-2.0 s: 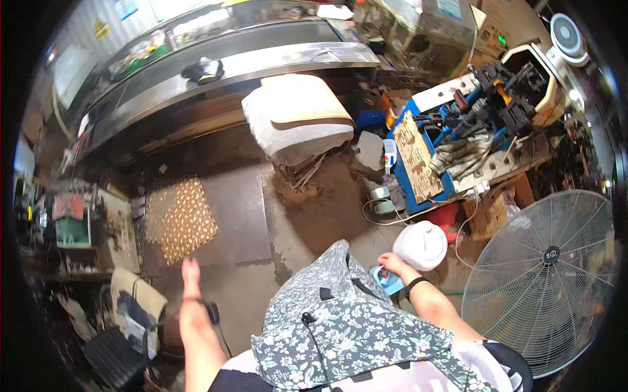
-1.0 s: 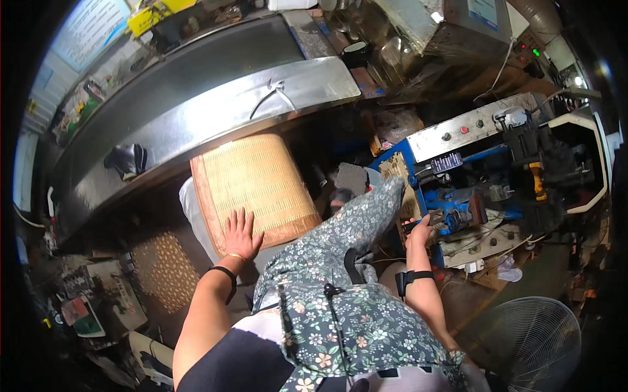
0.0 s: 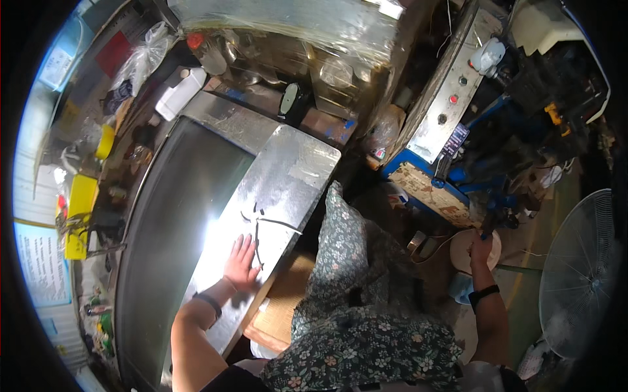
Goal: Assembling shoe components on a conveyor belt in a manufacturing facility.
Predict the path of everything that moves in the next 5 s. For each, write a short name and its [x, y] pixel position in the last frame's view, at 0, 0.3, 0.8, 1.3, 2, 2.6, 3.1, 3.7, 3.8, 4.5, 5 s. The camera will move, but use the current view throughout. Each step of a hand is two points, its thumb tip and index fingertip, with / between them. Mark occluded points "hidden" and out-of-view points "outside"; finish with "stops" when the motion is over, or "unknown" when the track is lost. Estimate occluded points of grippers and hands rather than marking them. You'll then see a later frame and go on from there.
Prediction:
black shoe upper on a last with white insole: [190, 358] [190, 358] [190, 358] [190, 358] [190, 358] [199, 292] [225, 314] [324, 321] [329, 313] [314, 296] [318, 294]
black shoe on a pale green last: [292, 102] [292, 102] [293, 93] [299, 91] stops
left hand: [258, 267]/[251, 241] [266, 268]/[259, 243] [265, 275]/[258, 252] [263, 286]/[261, 260] [166, 337]/[156, 342] [211, 303]/[187, 295] [229, 320]/[240, 298] [337, 241]/[349, 248] [328, 244]/[323, 229] [318, 265]/[309, 242] [324, 257]/[311, 232]
right hand: [476, 230]/[481, 232] [481, 235]/[498, 234] [277, 128]/[274, 120] [281, 181]/[273, 176] [301, 278]/[295, 275] [299, 287]/[292, 284] [309, 275]/[305, 250] [334, 298]/[334, 281] [344, 273]/[339, 258] [335, 269]/[334, 272] [340, 289]/[345, 271]

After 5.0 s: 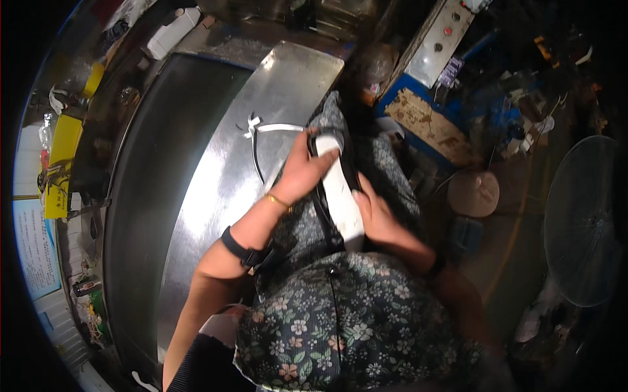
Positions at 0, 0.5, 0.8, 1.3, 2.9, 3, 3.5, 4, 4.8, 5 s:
black shoe upper on a last with white insole: [337, 189] [308, 182] [316, 181] [326, 189] [355, 33] [336, 21] [320, 27] stops
glass jar of tea: [130, 95] [130, 95] [130, 95] [130, 95] [130, 95] [130, 95] [130, 95] [129, 91] [131, 165] [164, 217]
red jar lid: hidden hidden hidden hidden hidden hidden [121, 91] [123, 88] [116, 160] [145, 211]
left hand: [336, 154]/[319, 132] [298, 141]/[286, 150] [297, 180]/[288, 165] [324, 147]/[324, 134] [213, 189]/[214, 183] [196, 187]/[196, 182] [130, 171]/[117, 173] [141, 81]/[124, 103] [149, 163]/[123, 157] [189, 220]/[154, 197]
right hand: [355, 197]/[357, 182] [315, 177]/[337, 149] [325, 190]/[341, 159] [349, 131]/[332, 122] [365, 43]/[371, 29] [329, 34]/[334, 26] [200, 179]/[192, 159] [202, 180]/[197, 159] [199, 163]/[198, 148] [182, 158]/[180, 153]

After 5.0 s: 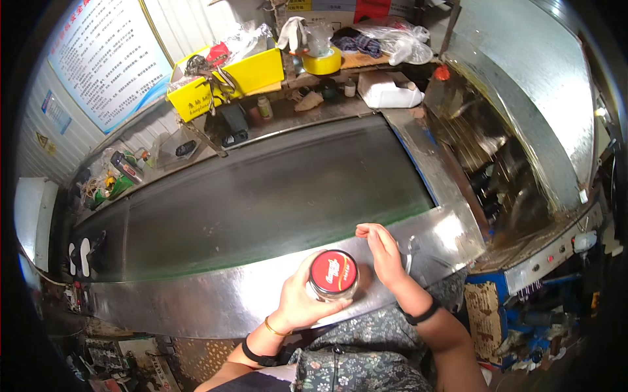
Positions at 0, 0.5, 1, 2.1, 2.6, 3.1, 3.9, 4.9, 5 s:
glass jar of tea: [331, 280] [418, 339] [496, 387] hidden hidden hidden hidden hidden hidden
red jar lid: [334, 271] [456, 366] hidden hidden hidden hidden hidden hidden hidden
left hand: [351, 302]/[328, 250] [414, 361]/[439, 319] outside/[526, 351] unknown
right hand: [367, 238]/[362, 227] [413, 364]/[438, 330] [531, 381]/[557, 349] [515, 349]/[510, 339] [516, 366]/[513, 356] [511, 390]/[511, 381] outside/[502, 390] [503, 390]/[503, 381] [504, 389]/[503, 380]

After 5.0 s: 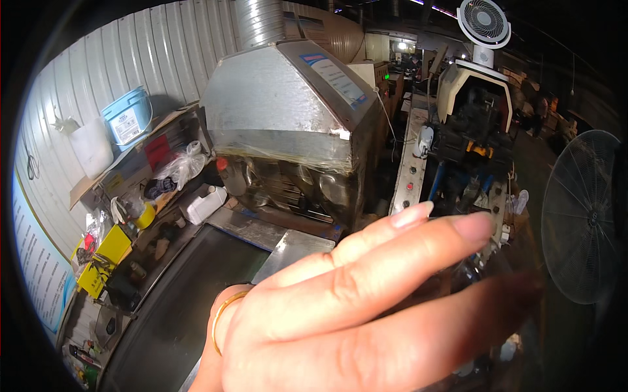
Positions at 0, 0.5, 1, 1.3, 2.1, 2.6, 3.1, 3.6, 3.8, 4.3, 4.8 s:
glass jar of tea: [471, 318] [459, 309] [449, 288] [409, 321] [293, 345] [259, 333] [227, 322] [159, 275] [154, 261] stops
red jar lid: hidden hidden hidden hidden [271, 334] [237, 319] [211, 310] [154, 268] [150, 255] [150, 250] [150, 250]
left hand: outside outside [401, 386]/[383, 391] [416, 337]/[388, 326] [312, 360]/[303, 317] [281, 351]/[271, 320] [253, 329]/[221, 313] [172, 274]/[156, 277] [164, 257]/[150, 265] [174, 267]/[158, 273] [220, 369]/[199, 364]
right hand: [461, 287]/[450, 285] [457, 286]/[446, 283] [448, 281]/[437, 282] [449, 279]/[435, 278] [300, 360]/[271, 334] [258, 337]/[241, 315] [227, 327]/[213, 302] [241, 324]/[233, 308] [243, 326]/[235, 310] [240, 328]/[234, 313] [242, 322]/[236, 306]

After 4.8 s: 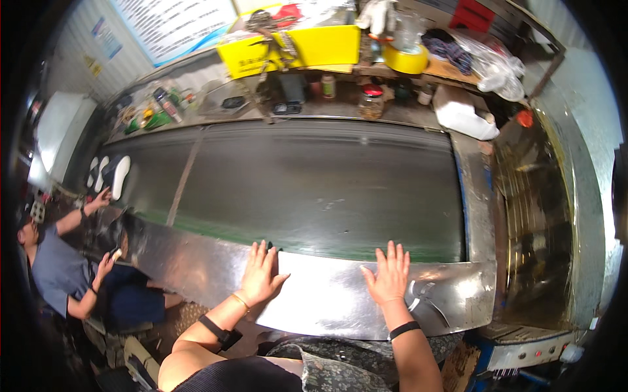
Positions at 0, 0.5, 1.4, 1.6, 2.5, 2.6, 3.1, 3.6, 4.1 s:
clear plastic bag: [408, 31] [408, 31] [418, 39] [421, 28] [410, 257] [409, 269] [396, 251] [396, 249] [395, 327]
left hand: [288, 274]/[276, 248] [385, 206]/[389, 198] [400, 213]/[402, 204] [394, 214]/[396, 206] [413, 239]/[424, 242] [415, 243]/[424, 248] [408, 230]/[417, 236] [408, 225]/[418, 229] [387, 268]/[389, 260]
right hand: [364, 271]/[380, 251] [366, 273]/[384, 253] [425, 29]/[423, 26] [440, 17]/[438, 13] [436, 241]/[432, 222] [437, 193]/[439, 183] [419, 143]/[418, 136] [429, 185]/[438, 156] [425, 318]/[424, 311]

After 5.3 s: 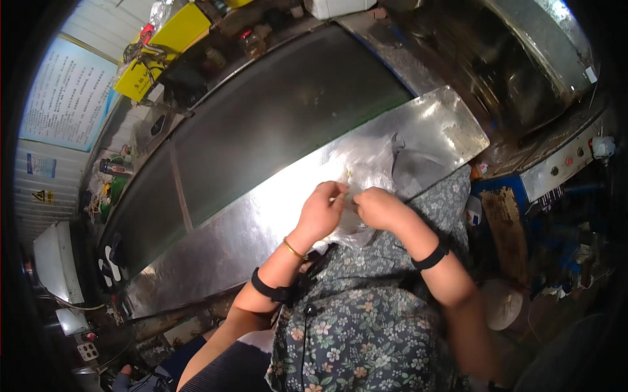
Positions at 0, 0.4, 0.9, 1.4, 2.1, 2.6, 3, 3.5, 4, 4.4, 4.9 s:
glass jar of tea: [252, 44] [252, 44] [252, 44] [252, 44] [252, 44] [252, 44] [252, 44] [252, 44] [252, 44] [243, 57] [273, 66]
red jar lid: [246, 35] [246, 35] [246, 35] [246, 35] [246, 35] [246, 35] [246, 35] [246, 35] [246, 35] [234, 55] [256, 59]
clear plastic bag: [360, 186] [346, 193] [338, 194] [356, 184] [351, 161] stops
handful of small pills: hidden hidden hidden [332, 195] [404, 262] hidden hidden hidden hidden hidden hidden
left hand: [341, 204]/[344, 193] [334, 218]/[329, 199] [323, 189]/[328, 184] [321, 183]/[329, 184] [383, 238]/[429, 251] unknown
right hand: [357, 212]/[355, 206] [343, 174]/[347, 161] [337, 191]/[336, 185] [366, 165]/[364, 163] [405, 184]/[402, 175] [419, 183]/[417, 178] [412, 156]/[408, 151] [418, 109]/[419, 98] [419, 110]/[421, 98] [415, 116]/[416, 105] [404, 109]/[408, 98]

